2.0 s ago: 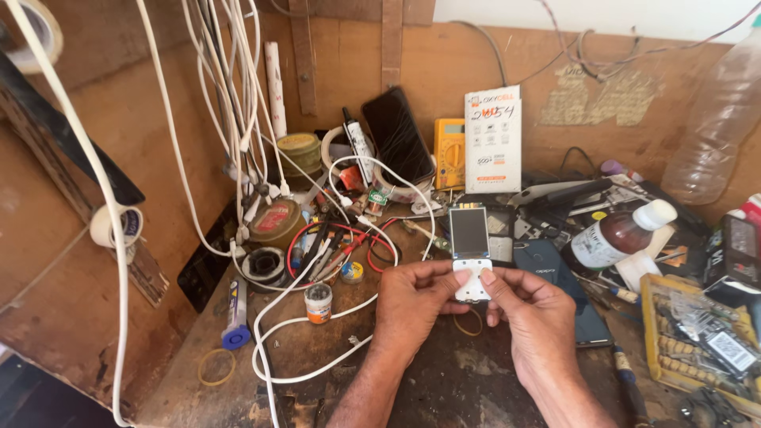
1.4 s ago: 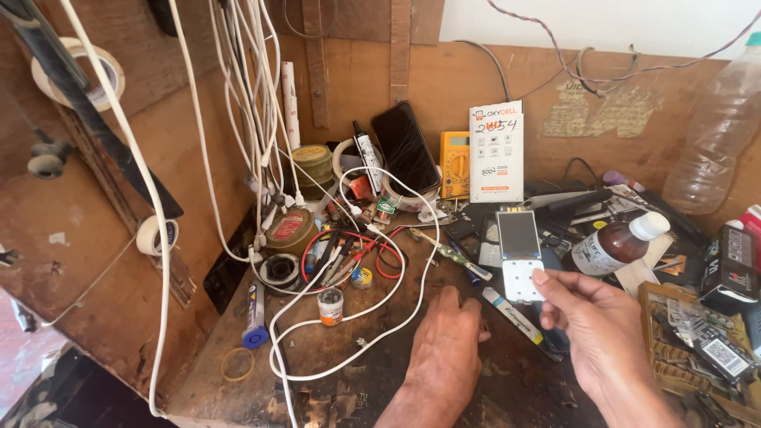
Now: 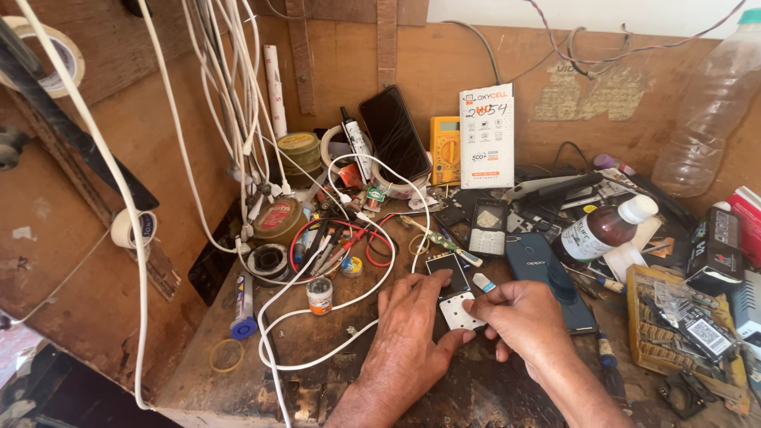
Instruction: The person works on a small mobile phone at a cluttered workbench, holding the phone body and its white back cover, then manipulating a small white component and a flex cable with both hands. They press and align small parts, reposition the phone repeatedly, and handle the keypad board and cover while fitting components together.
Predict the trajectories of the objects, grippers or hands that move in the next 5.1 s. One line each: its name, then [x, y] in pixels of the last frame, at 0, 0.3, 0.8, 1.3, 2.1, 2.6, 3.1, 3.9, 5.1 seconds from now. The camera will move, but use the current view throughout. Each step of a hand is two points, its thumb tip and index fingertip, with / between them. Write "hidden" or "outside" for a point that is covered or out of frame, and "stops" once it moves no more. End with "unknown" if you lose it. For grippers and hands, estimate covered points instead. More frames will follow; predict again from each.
small white tape roll: [133, 228] [133, 228] [133, 228] [160, 223] [440, 236] [442, 234] [443, 236] [429, 230] [443, 232]
left hand: [464, 341]/[443, 273] [466, 340]/[447, 275] [315, 261]/[298, 249] [183, 356]/[167, 359] [438, 256]/[427, 232] [434, 248]/[436, 233] [429, 248]/[439, 222] [410, 228]/[426, 224] [427, 229]/[437, 233]
right hand: [465, 304]/[475, 313] [469, 303]/[485, 306] [410, 254]/[418, 256] [170, 261]/[195, 222] [439, 256]/[441, 218] [468, 240]/[463, 217] [451, 248]/[451, 224] [446, 231]/[438, 220] [445, 242]/[450, 226]

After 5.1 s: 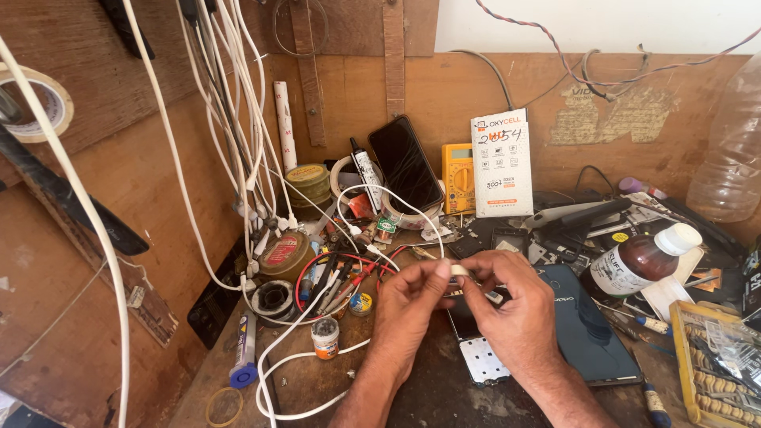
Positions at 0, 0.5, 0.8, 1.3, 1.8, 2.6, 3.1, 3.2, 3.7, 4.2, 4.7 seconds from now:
small white tape roll: [458, 273] [451, 268] [459, 272] [451, 271] [454, 278] [448, 281] [447, 285] [446, 286] [447, 287] [445, 280] [455, 284]
right hand: [462, 280]/[467, 265] [460, 281]/[463, 263] [464, 286]/[469, 267] [461, 282]/[464, 264] [456, 288]/[457, 272] [458, 290]/[455, 276] [459, 294]/[454, 281] [458, 294]/[450, 280] [458, 295]/[452, 284] [453, 298]/[454, 278] [456, 296]/[457, 279]

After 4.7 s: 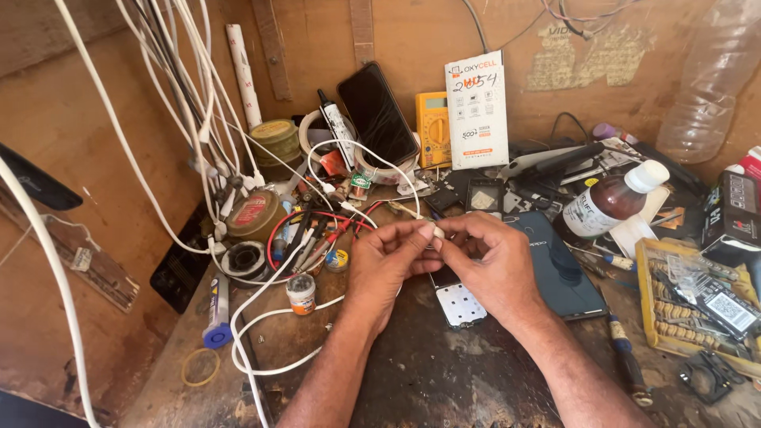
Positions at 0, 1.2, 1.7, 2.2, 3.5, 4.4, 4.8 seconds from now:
left hand: [425, 228]/[432, 226] [424, 229]/[427, 223] [432, 220]/[434, 206] [436, 214]/[439, 201] [430, 221]/[442, 213] [432, 227]/[443, 223] [426, 221]/[441, 222]
right hand: [438, 245]/[438, 228] [443, 226]/[443, 216] [442, 218]/[442, 208] [441, 222]/[441, 209] [450, 241]/[450, 232] [453, 241]/[449, 239] [457, 240]/[450, 227]

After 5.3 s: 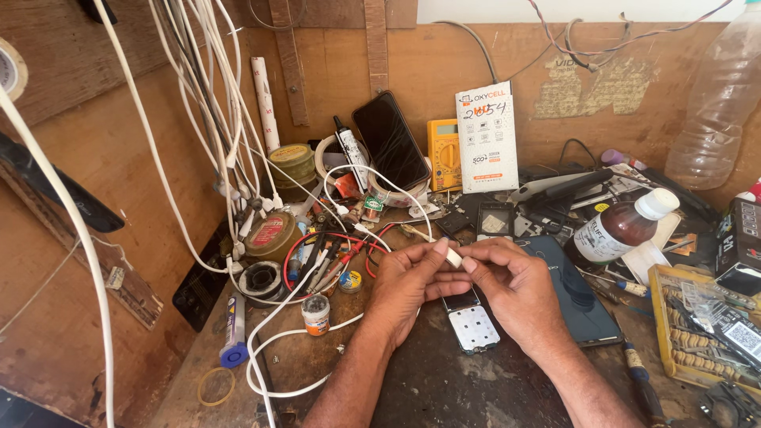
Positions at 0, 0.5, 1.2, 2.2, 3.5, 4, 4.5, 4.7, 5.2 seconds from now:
left hand: [441, 242]/[458, 255] [444, 244]/[456, 249] [445, 244]/[458, 252] [450, 246]/[461, 253] [440, 240]/[443, 237] [451, 255]/[448, 247] [459, 260]/[452, 253] [459, 257]/[454, 253] [459, 257]/[456, 247]
right hand: [466, 265]/[458, 253] [462, 265]/[455, 256] [465, 266]/[456, 256] [461, 267]/[457, 259] [479, 251]/[475, 238] [467, 254]/[469, 249] [472, 250]/[472, 255] [473, 251]/[473, 258] [481, 248]/[486, 246]

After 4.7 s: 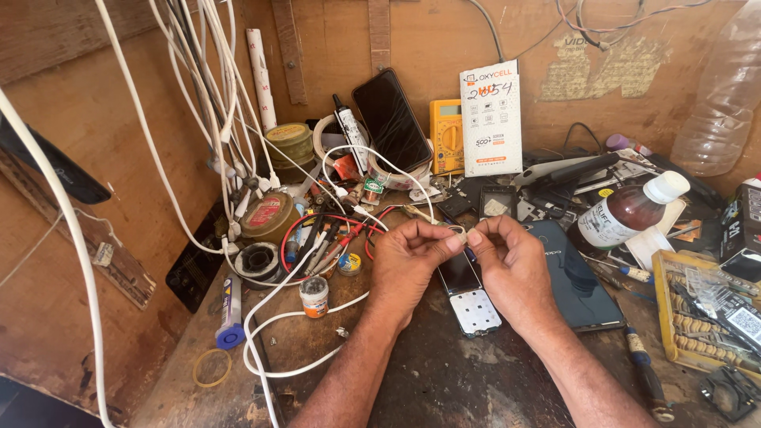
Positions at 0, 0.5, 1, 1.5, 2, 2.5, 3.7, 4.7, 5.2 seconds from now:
small white tape roll: [455, 237] [456, 239] [456, 240] [454, 241] [456, 242] [452, 244] [452, 243] [392, 228] [392, 228]
left hand: [457, 241]/[452, 236] [457, 241]/[454, 231] [458, 240]/[457, 241] [453, 244]/[450, 247] [458, 245]/[453, 247] [453, 247]/[449, 247] [454, 245]/[447, 250] [457, 241]/[451, 212] [454, 252]/[450, 212]
right hand: [472, 235]/[471, 242] [480, 232]/[485, 230] [488, 225]/[502, 219] [475, 234]/[472, 212] [481, 239]/[484, 237] [488, 239]/[481, 236] [469, 251]/[472, 241] [535, 204]/[480, 241] [528, 206]/[476, 242]

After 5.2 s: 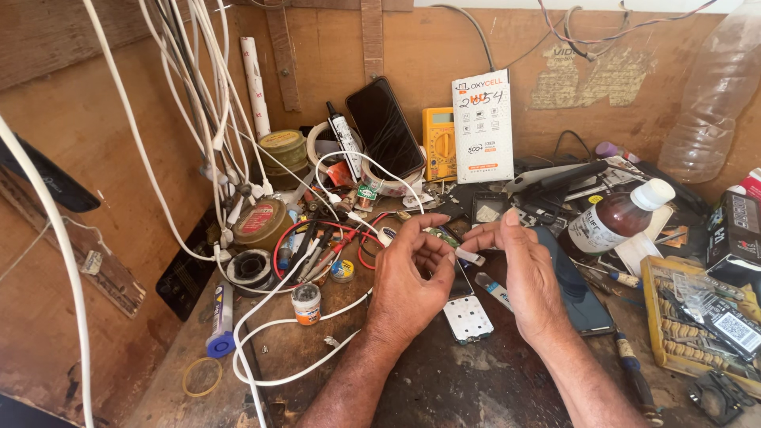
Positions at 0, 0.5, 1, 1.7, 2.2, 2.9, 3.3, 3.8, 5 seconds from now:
short strip of tape: [467, 254] [481, 243] [446, 225] [442, 227] [441, 228] [448, 223] [439, 229] [479, 235] [461, 254]
left hand: [447, 259]/[443, 220] [443, 255]/[429, 215] [447, 246]/[425, 205] [440, 246]/[428, 210] [440, 246]/[424, 207] [447, 250]/[421, 208] [439, 246]/[419, 209] [437, 248]/[415, 211] [453, 258]/[431, 215]
right hand: [519, 213]/[468, 249] [507, 217]/[465, 231] [527, 219]/[447, 221] [519, 221]/[444, 224] [514, 223]/[443, 225] [524, 222]/[452, 221] [519, 221]/[437, 227] [494, 227]/[469, 219] [464, 258]/[470, 251]

